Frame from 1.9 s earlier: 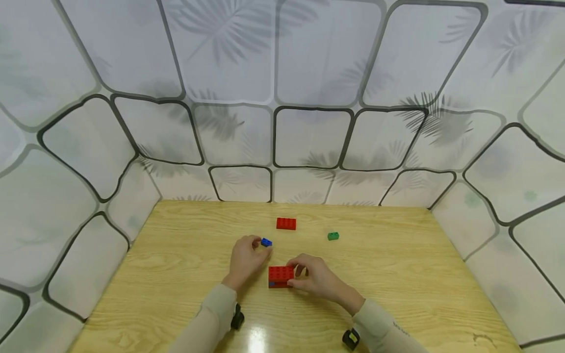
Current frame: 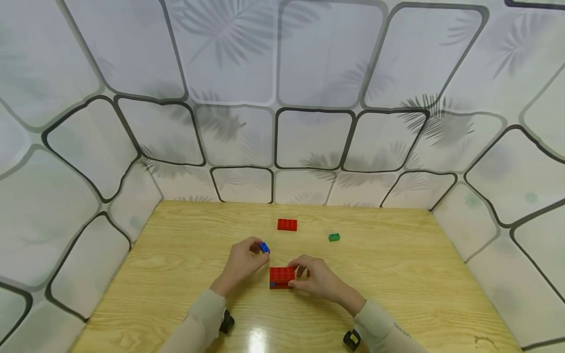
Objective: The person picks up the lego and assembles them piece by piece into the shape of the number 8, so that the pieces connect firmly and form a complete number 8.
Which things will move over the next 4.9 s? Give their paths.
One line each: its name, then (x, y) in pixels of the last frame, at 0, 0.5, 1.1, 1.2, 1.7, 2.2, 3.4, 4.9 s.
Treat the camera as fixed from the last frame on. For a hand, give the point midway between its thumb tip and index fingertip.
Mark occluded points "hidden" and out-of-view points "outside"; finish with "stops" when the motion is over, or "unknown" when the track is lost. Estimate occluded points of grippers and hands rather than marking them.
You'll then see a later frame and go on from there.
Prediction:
small blue lego brick: (265, 248) (267, 252) (269, 260) (270, 261) (271, 266) stops
left hand: (267, 250) (269, 254) (271, 262) (271, 262) (272, 266) stops

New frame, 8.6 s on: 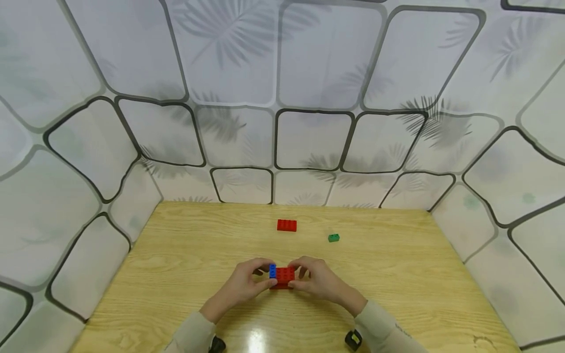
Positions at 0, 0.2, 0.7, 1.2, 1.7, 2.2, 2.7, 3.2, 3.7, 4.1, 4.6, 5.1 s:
small green lego brick: (334, 237) (334, 237) (334, 237) (334, 237) (334, 237) (334, 237) (334, 237) (332, 239) (330, 242) (328, 243) (326, 245) (318, 248)
right hand: (288, 276) (294, 273) (314, 250) (330, 239) (333, 235) (332, 236) (332, 236) (330, 239) (327, 240) (326, 242) (324, 245) (317, 248)

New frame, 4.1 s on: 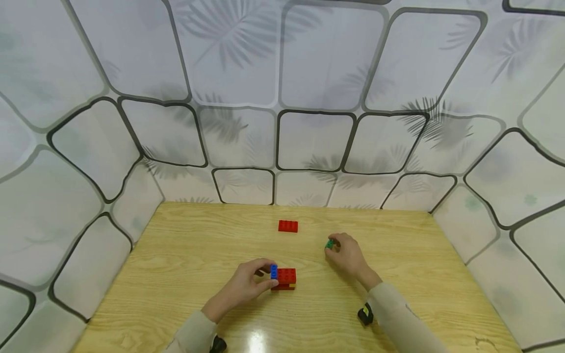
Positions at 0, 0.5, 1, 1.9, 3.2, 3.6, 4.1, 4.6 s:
small green lego brick: (329, 244) (327, 246) (319, 249) (311, 255) (301, 263) (298, 265) (296, 267) (293, 269)
right hand: (327, 243) (325, 246) (318, 249) (309, 255) (299, 264) (296, 267) (292, 268) (291, 270)

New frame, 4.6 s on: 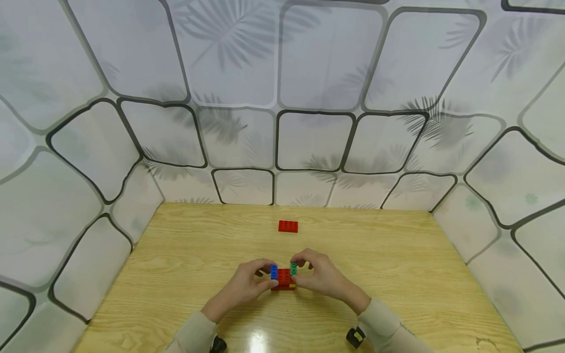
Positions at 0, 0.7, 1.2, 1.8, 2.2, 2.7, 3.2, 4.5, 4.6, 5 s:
right hand: (291, 270) (289, 272) (290, 272) (291, 273) (291, 273) (291, 274) (291, 274) (295, 254) (296, 250) (298, 238)

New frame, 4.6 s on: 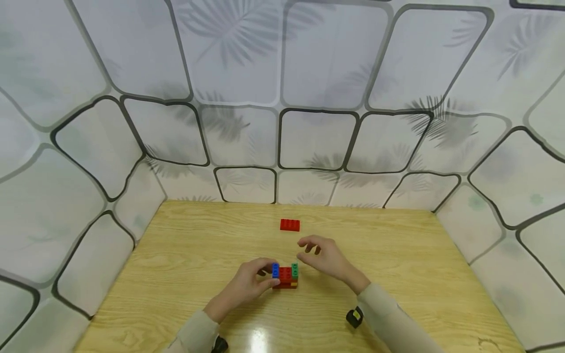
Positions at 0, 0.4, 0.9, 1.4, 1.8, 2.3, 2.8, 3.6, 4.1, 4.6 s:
red rectangular lego brick: (290, 225) (290, 225) (290, 225) (290, 225) (290, 225) (290, 225) (291, 225) (289, 226) (290, 230) (290, 237)
right hand: (297, 249) (299, 237) (300, 228) (299, 225) (298, 224) (297, 224) (297, 224) (295, 227) (297, 231) (297, 239)

